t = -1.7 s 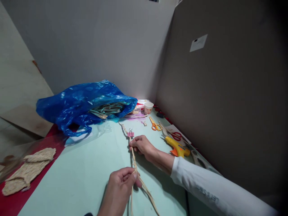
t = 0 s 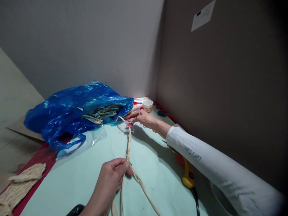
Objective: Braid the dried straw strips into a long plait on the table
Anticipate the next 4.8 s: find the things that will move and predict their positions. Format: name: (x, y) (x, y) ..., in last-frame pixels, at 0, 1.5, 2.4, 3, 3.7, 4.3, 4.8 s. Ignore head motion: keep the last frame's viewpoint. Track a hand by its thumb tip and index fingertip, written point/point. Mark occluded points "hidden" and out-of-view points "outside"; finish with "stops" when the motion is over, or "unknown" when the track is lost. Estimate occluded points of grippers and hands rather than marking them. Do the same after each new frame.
braided straw plait: (129, 144) (126, 144) (125, 151) (126, 151) (127, 153) (130, 151) (130, 151)
pink binder clip: (130, 124) (129, 137) (129, 140) stops
left hand: (132, 160)/(131, 172) (130, 154)/(130, 160) (129, 160)/(128, 164) (129, 163)/(127, 163) (130, 188)/(137, 174) (135, 161)/(132, 166) (135, 159)/(129, 166)
right hand: (130, 121)/(127, 120) (129, 134)/(130, 131) (132, 153)/(131, 160) (130, 158)/(128, 167) (131, 160)/(127, 165) (133, 158)/(130, 165) (136, 159)/(135, 167)

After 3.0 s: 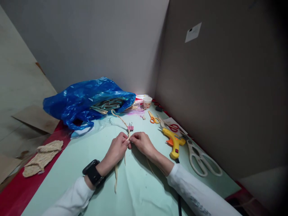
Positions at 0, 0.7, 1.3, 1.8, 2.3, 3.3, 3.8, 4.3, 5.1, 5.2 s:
left hand: (131, 141)/(130, 141) (131, 158)/(137, 151) (136, 139)/(134, 143) (135, 139)/(131, 144) (132, 142)/(130, 145) (132, 142)/(130, 146) (129, 142)/(128, 150) (134, 154)/(137, 153) (133, 139)/(133, 144) (133, 138)/(132, 144)
right hand: (132, 139)/(130, 145) (132, 140)/(129, 144) (134, 138)/(132, 143) (137, 139)/(135, 145) (137, 145)/(134, 145) (132, 140)/(134, 146) (134, 142)/(134, 148) (133, 142)/(133, 147) (135, 141)/(134, 146) (135, 141)/(134, 145)

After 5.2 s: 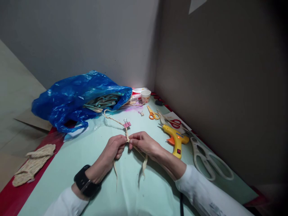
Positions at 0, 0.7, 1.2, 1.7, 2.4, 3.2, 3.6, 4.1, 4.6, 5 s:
long dried straw strip: hidden hidden hidden hidden (167, 116) (134, 158) (148, 151) (139, 148) (147, 161) (155, 173)
short pale straw strip: hidden (164, 117) (164, 117) (164, 117) (162, 117) (148, 131) (151, 125) stops
right hand: (130, 142)/(129, 146) (136, 142)/(135, 145) (124, 154)/(125, 151) (124, 162)/(128, 159) (167, 119)/(169, 117) (141, 154)/(145, 158) (155, 159)/(151, 157) (144, 147)/(147, 150) (141, 143)/(138, 145) (132, 141)/(131, 146)

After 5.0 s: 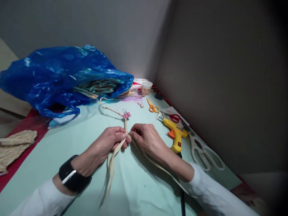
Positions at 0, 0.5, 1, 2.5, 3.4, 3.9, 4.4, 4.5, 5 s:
long dried straw strip: (158, 165) (150, 169) (163, 167) (147, 167) (142, 172) (137, 171) (152, 169) (155, 166) (158, 174)
left hand: (129, 136)/(128, 138) (129, 135)/(129, 133) (131, 134)/(129, 136) (132, 134)/(128, 138) (128, 136)/(128, 139) (122, 138)/(125, 142) (124, 146)/(129, 145) (122, 150)/(127, 142) (121, 162)/(127, 148)
right hand: (134, 132)/(132, 137) (136, 134)/(134, 138) (134, 137)/(133, 143) (134, 137)/(132, 141) (132, 136)/(130, 141) (128, 136)/(130, 140) (129, 137)/(125, 139) stops

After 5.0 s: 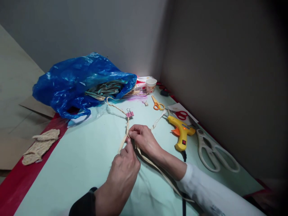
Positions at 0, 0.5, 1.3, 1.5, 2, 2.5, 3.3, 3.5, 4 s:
long dried straw strip: (160, 171) (160, 169) (169, 167) (171, 166) hidden hidden hidden hidden hidden
left hand: (124, 157)/(131, 145) (122, 137)/(123, 140) (135, 135)/(134, 134) (134, 132)/(132, 135) (136, 133)/(133, 137) (133, 134)/(131, 137) stops
right hand: (131, 134)/(128, 137) (131, 136)/(129, 137) (138, 134)/(134, 137) (136, 133)/(134, 137) (140, 135)/(138, 137) (137, 133)/(136, 136) (138, 140)/(135, 141) (137, 135)/(136, 139) (130, 133)/(132, 137)

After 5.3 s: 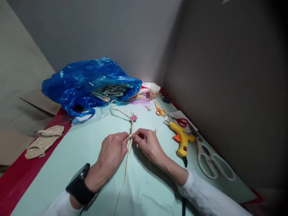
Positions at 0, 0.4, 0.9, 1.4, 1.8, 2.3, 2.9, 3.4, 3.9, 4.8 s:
left hand: (128, 138)/(130, 142) (134, 149)/(137, 146) (141, 139)/(138, 141) (139, 138)/(137, 140) (136, 135)/(133, 142) (137, 139)/(133, 143) (136, 139)/(133, 146) (134, 140)/(130, 150) (131, 137)/(130, 144) (138, 139)/(136, 143)
right hand: (135, 136)/(134, 141) (134, 137)/(133, 144) (138, 135)/(136, 141) (142, 136)/(140, 141) (143, 140)/(141, 144) (135, 152)/(131, 151) (134, 138)/(137, 146) (137, 138)/(138, 147) (135, 136)/(135, 144) (140, 140)/(138, 136)

